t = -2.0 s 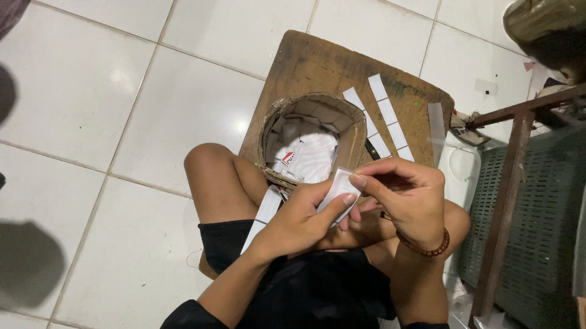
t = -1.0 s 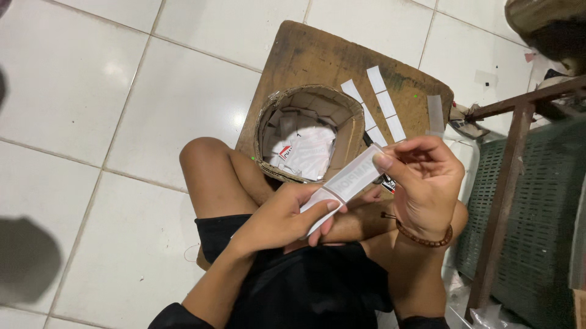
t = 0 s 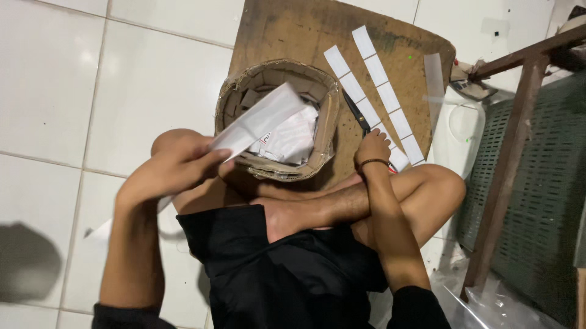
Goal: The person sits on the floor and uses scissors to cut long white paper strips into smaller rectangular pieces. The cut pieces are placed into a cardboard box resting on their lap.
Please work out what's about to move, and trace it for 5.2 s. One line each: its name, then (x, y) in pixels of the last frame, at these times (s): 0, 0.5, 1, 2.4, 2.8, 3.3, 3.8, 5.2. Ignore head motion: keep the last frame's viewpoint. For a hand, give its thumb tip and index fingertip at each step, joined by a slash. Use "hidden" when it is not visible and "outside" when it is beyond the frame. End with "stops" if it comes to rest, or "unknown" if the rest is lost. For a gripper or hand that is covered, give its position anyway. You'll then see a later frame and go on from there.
black scissors: (364, 125) (365, 143) (323, 189) (328, 176) (332, 174) (335, 168) (333, 131) (297, 194)
stack of long white label strips: (220, 151) (265, 133) (272, 151) (268, 155) (268, 154) (247, 164) (260, 199) (254, 169)
left hand: (227, 153)/(214, 178) (273, 140)/(262, 159) (284, 154)/(279, 173) (289, 156)/(282, 172) (289, 156)/(279, 171) (287, 154)/(264, 163) (270, 212)/(261, 229) (269, 167)/(272, 179)
right hand: (366, 149)/(376, 142) (359, 168)/(359, 166) (339, 236)/(333, 231) (333, 213)/(338, 214) (334, 213)/(343, 216) (334, 211)/(342, 214) (321, 173)/(328, 181) (300, 240)/(304, 230)

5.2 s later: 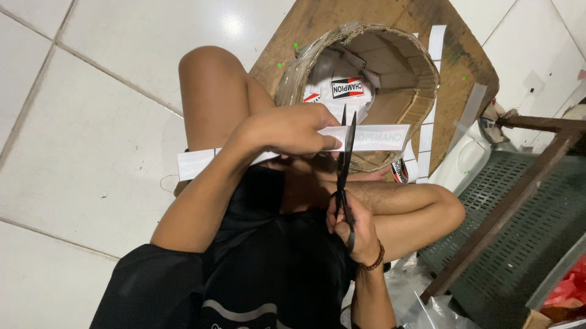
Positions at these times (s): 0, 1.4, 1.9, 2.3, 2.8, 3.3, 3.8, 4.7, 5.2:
black scissors: (342, 181) (407, 144) (356, 196) (339, 188) (342, 184) (342, 178) (392, 159) (341, 180) (339, 176)
stack of long white label strips: (316, 141) (331, 175) (333, 133) (340, 145) (341, 142) (328, 144) (352, 191) (341, 138) (339, 137)
left hand: (336, 147)/(331, 159) (335, 191)/(329, 198) (328, 146)/(313, 156) (337, 156)/(328, 169) (335, 154)/(332, 168) (335, 155)/(329, 168) (354, 215)/(339, 216) (337, 150)/(325, 163) (338, 150)/(326, 163)
right hand: (338, 231)/(329, 216) (368, 175)/(375, 179) (357, 245)/(340, 214) (339, 246)/(321, 215) (336, 229)/(329, 221) (327, 214)/(332, 222) (360, 190)/(364, 196) (337, 229)/(323, 210) (334, 223)/(324, 211)

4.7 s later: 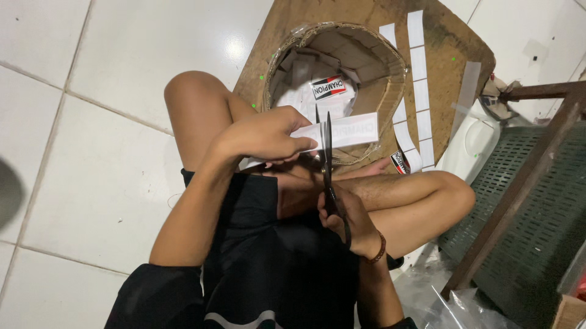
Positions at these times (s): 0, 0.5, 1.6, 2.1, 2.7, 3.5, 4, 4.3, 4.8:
black scissors: (328, 178) (325, 174) (327, 172) (397, 132) (329, 187) (321, 170) (321, 167) (369, 165) (478, 113)
stack of long white label strips: (313, 136) (312, 136) (301, 137) (319, 168) (326, 130) (326, 131) (305, 132) (310, 90) (298, 97)
left hand: (312, 148)/(302, 162) (312, 149)/(302, 163) (308, 150)/(306, 163) (323, 199)/(308, 200) (311, 148)/(295, 164) (308, 147)/(295, 161) (309, 145)/(293, 159) (328, 112)/(312, 113) (384, 155)/(376, 126)
right hand: (327, 227)/(318, 210) (323, 221)/(318, 211) (321, 205)/(327, 215) (362, 167)/(364, 180) (324, 231)/(315, 212) (315, 207)/(320, 216) (314, 201)/(323, 214) (352, 190)/(353, 199) (454, 134)/(460, 139)

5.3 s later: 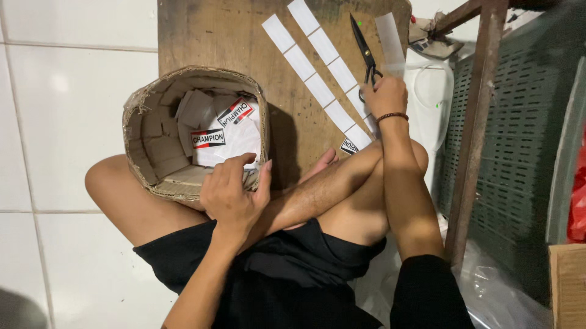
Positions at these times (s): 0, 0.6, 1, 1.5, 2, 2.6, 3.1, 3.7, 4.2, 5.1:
white Champion label strip: (320, 90) (321, 87) (319, 80) (321, 76) (320, 184) (325, 171) (320, 211) (288, 227) outside (165, 188)
white Champion label strip: (341, 73) (341, 73) (346, 43) (350, 34) (302, 146) (328, 135) (277, 190) (175, 192) (126, 211) (178, 186)
left hand: (271, 167)/(255, 162) (265, 168)/(253, 167) (266, 168)/(253, 168) (265, 170)/(254, 171) (335, 172)/(328, 175) (332, 158)/(334, 146) (304, 209)/(297, 196) (124, 204)/(140, 134) (68, 224)/(94, 158) (84, 225)/(195, 172)
right hand: (365, 93)/(375, 95) (346, 145)/(363, 121) (340, 126)/(371, 113) (354, 113)/(363, 108) (319, 198)/(330, 185) (302, 264)/(311, 248) (316, 198)/(325, 186) (267, 267)/(292, 275) outside (196, 189)/(209, 181)

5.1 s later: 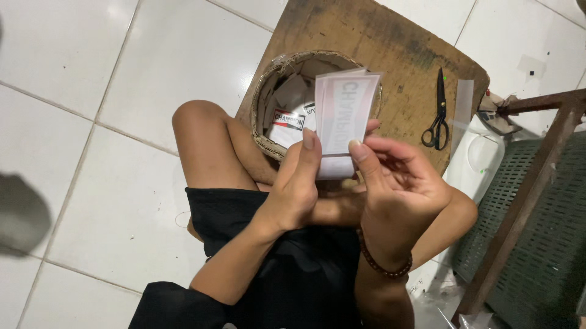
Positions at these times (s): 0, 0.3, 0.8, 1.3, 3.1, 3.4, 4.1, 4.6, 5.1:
white Champion label strip: (341, 137) (338, 141) (351, 161) (367, 175) (196, 198) (270, 170) (287, 162) (291, 159) (294, 134)
white Champion label strip: (337, 142) (335, 144) (349, 162) (364, 176) (196, 199) (269, 171) (287, 163) (291, 161) (294, 136)
left hand: (314, 136)/(369, 134) (321, 138)/(372, 134) (348, 166)/(373, 202) (361, 189)/(387, 204) (178, 216)/(181, 237) (273, 180)/(271, 200) (297, 174)/(289, 190) (298, 170)/(285, 187) (307, 143)/(290, 162)
right hand: (356, 149)/(372, 146) (352, 148)/(366, 147) (403, 147)/(415, 113) (414, 140)/(420, 146) unknown

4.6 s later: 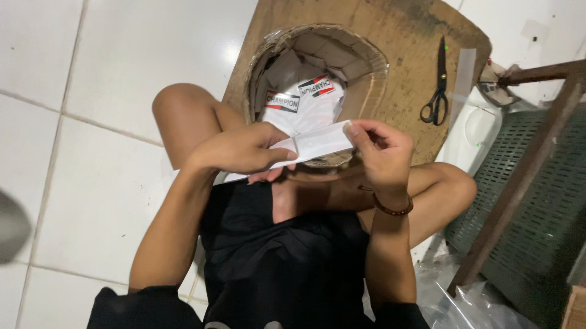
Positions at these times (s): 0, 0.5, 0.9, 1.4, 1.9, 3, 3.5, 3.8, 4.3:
black scissors: (440, 82) (440, 79) (410, 96) (343, 188) (331, 180) (310, 168) (317, 167) stops
white Champion label strip: (288, 150) (291, 124) (294, 119) (285, 127) (274, 133) (274, 145) (274, 144) (274, 144) (243, 162)
white Champion label strip: (288, 152) (291, 126) (294, 122) (285, 129) (274, 135) (275, 147) (274, 146) (274, 146) (243, 163)
left hand: (297, 162)/(284, 182) (306, 133)/(289, 156) (312, 130)/(292, 151) (304, 144)/(295, 152) (303, 134)/(305, 147) (305, 145)/(305, 156) stops
right hand: (354, 126)/(353, 125) (427, 110)/(442, 105) (397, 119)/(399, 117) (360, 254)/(338, 224) (342, 228)/(331, 227) (327, 219)/(326, 217) (328, 212)/(331, 220) (329, 211)/(333, 220) (327, 212)/(339, 221)

